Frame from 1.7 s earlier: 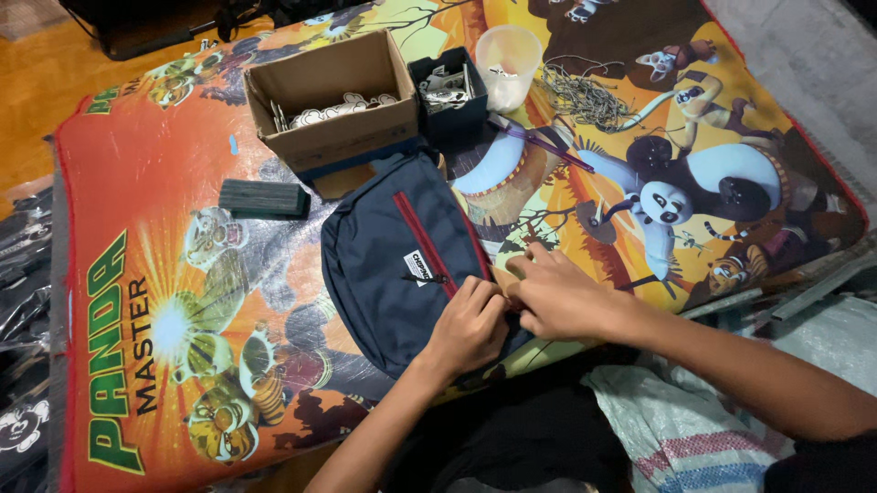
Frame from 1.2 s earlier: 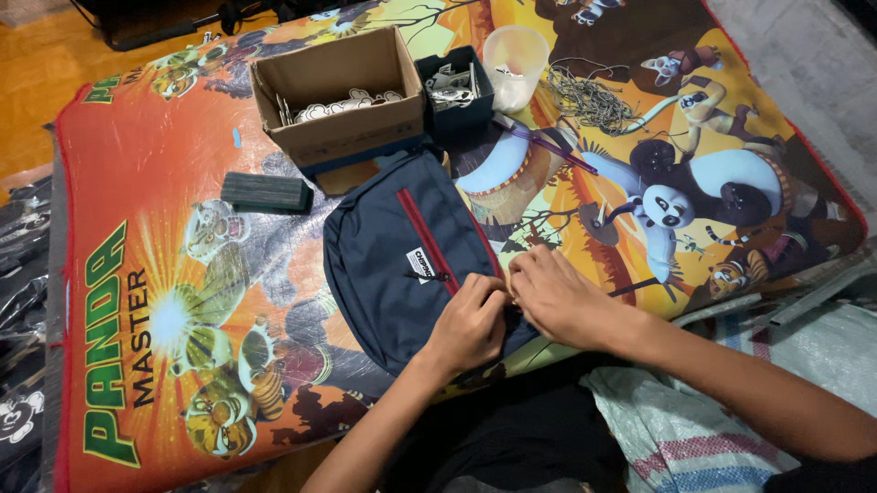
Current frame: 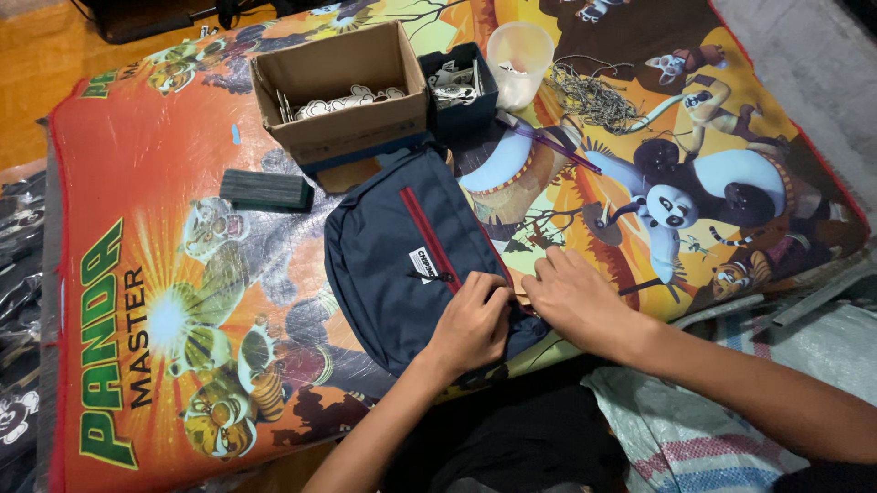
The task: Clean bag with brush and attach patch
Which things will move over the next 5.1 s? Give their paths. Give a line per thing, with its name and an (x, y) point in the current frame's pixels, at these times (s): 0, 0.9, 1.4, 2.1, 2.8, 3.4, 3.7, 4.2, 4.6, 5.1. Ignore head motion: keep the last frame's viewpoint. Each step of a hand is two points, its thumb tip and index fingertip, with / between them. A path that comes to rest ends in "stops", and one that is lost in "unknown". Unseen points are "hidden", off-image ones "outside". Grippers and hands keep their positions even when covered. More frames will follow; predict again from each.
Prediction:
left hand: (505, 306)/(512, 300) (531, 330)/(523, 306) (531, 330)/(516, 316) (529, 330)/(517, 310) (528, 332)/(512, 315) (522, 322)/(513, 313) (518, 321)/(507, 313) (528, 326)/(520, 310) (537, 355)/(540, 330) (538, 350)/(546, 327)
right hand: (546, 302)/(540, 289) (532, 282)/(526, 284) (538, 310)/(534, 301) (530, 312)/(531, 303) (535, 309)/(529, 296) (533, 316)/(535, 301) (528, 314)/(533, 312) (527, 295)/(532, 286) (542, 299)/(550, 295) (545, 293)/(551, 294)

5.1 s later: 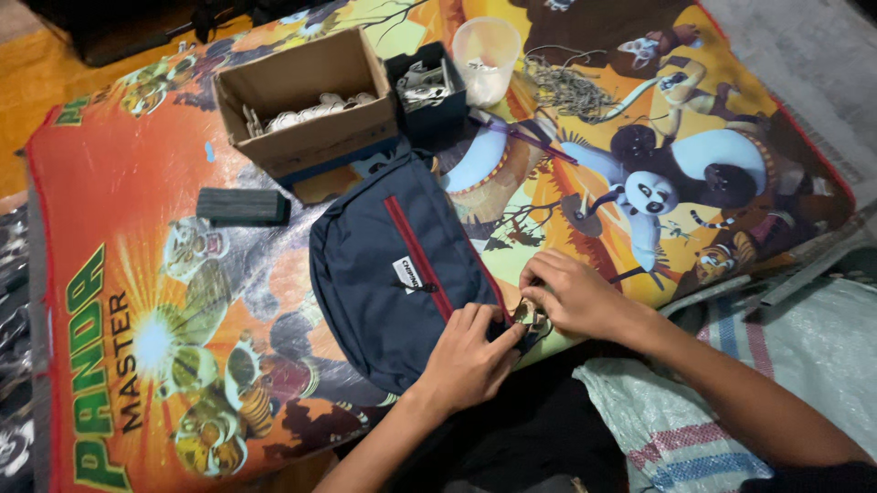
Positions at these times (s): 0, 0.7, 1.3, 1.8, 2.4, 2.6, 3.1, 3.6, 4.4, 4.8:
brown and white bear-shaped patch: hidden hidden hidden hidden hidden hidden hidden (377, 195) (472, 299) (479, 302)
thin tag string: hidden hidden (608, 60) (430, 56) hidden hidden hidden (409, 182) (488, 285) (493, 289)
left hand: (516, 349)/(522, 325) (499, 221)/(505, 214) (464, 142)/(474, 137) (360, 116)/(364, 103) (324, 164)/(299, 122) (324, 165)/(296, 121) (323, 170)/(298, 124) (389, 227)/(369, 199) (462, 295)/(469, 249) (472, 296)/(478, 249)
right hand: (522, 290)/(528, 291) (623, 144)/(627, 129) (615, 48)/(610, 49) (442, 50)/(433, 52) (333, 126)/(336, 110) (322, 110)/(342, 107) (314, 105)/(319, 107) (410, 175)/(408, 182) (495, 284)/(486, 279) (494, 288)/(488, 289)

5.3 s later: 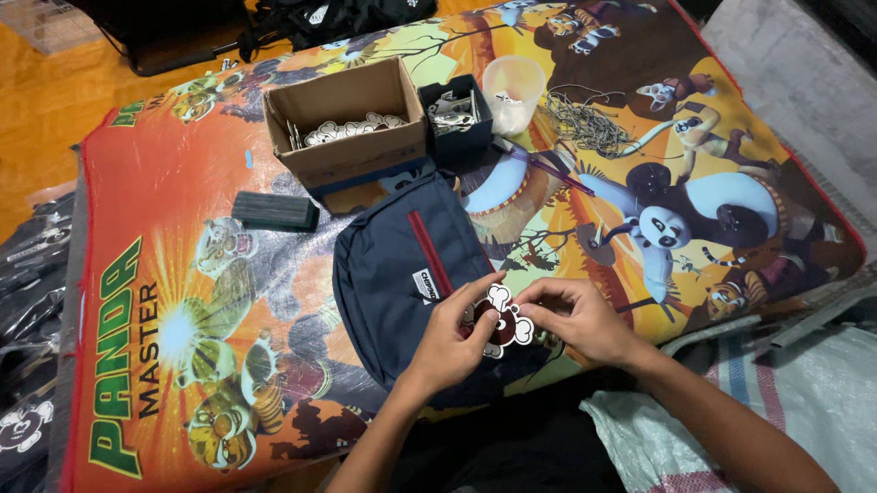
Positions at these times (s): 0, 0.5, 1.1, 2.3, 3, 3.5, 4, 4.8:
brown and white bear-shaped patch: (500, 322) (504, 344) (494, 323) (487, 321) (476, 320) stops
thin tag string: (517, 310) (522, 328) (512, 310) (505, 315) (508, 319) (509, 318) (512, 317) (515, 325)
left hand: (493, 314)/(505, 271) (498, 337)/(509, 294) (490, 318)/(499, 276) (482, 327)/(487, 284) (515, 327)/(513, 317) (517, 323)/(513, 321) (516, 323)/(514, 320) (519, 329)/(520, 328)
right hand: (521, 309)/(512, 306) (526, 332)/(519, 319) (518, 310)/(516, 285) (514, 310)/(516, 309) (514, 316)/(517, 317) (514, 309)/(519, 310) (525, 303)/(522, 293) (537, 314)/(538, 316)

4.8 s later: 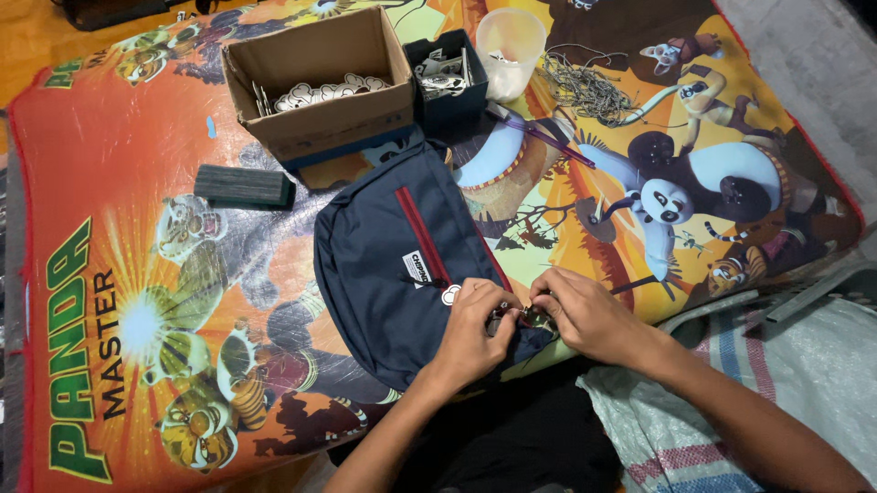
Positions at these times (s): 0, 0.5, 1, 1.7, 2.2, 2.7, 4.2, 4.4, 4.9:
left hand: (517, 313)/(519, 312) (516, 317)/(509, 318) (515, 319)/(513, 316) (517, 310)/(506, 318) (513, 306)/(507, 314) (482, 281)/(510, 281) (500, 308)/(499, 306) (503, 310)/(504, 308) (512, 306)/(511, 307)
right hand: (536, 298)/(537, 299) (532, 295)/(534, 296) (513, 303)/(515, 300) (525, 320)/(534, 316) (519, 328)/(531, 327) (508, 311)/(507, 307) (517, 306)/(512, 279) (521, 306)/(514, 297) (519, 306)/(516, 297)

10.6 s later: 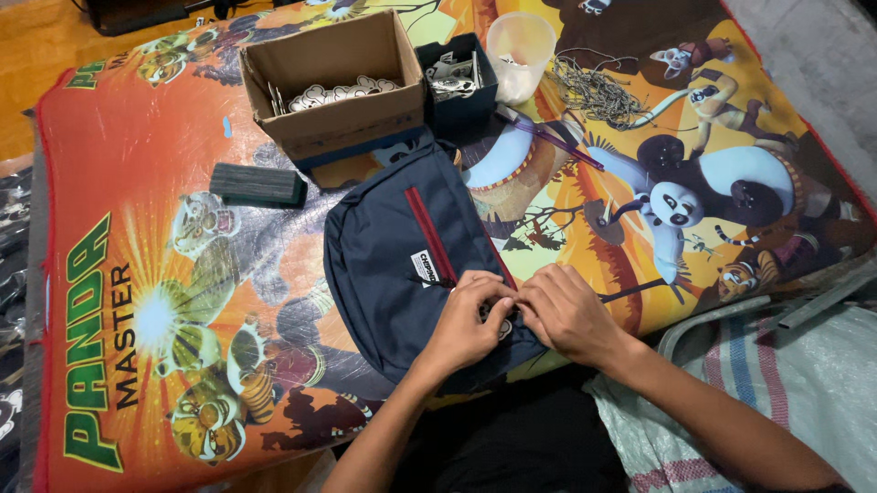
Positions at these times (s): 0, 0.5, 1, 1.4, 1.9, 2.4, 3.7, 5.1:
left hand: (510, 304)/(519, 300) (506, 299)/(505, 301) (505, 300)/(501, 307) (510, 303)/(505, 305) stops
right hand: (521, 300)/(522, 296) (521, 305)/(525, 305) (520, 301)/(536, 307) (515, 305)/(524, 311) (520, 297)/(524, 307) (514, 299)/(520, 302) (518, 302)/(525, 301) (527, 298)/(531, 296)

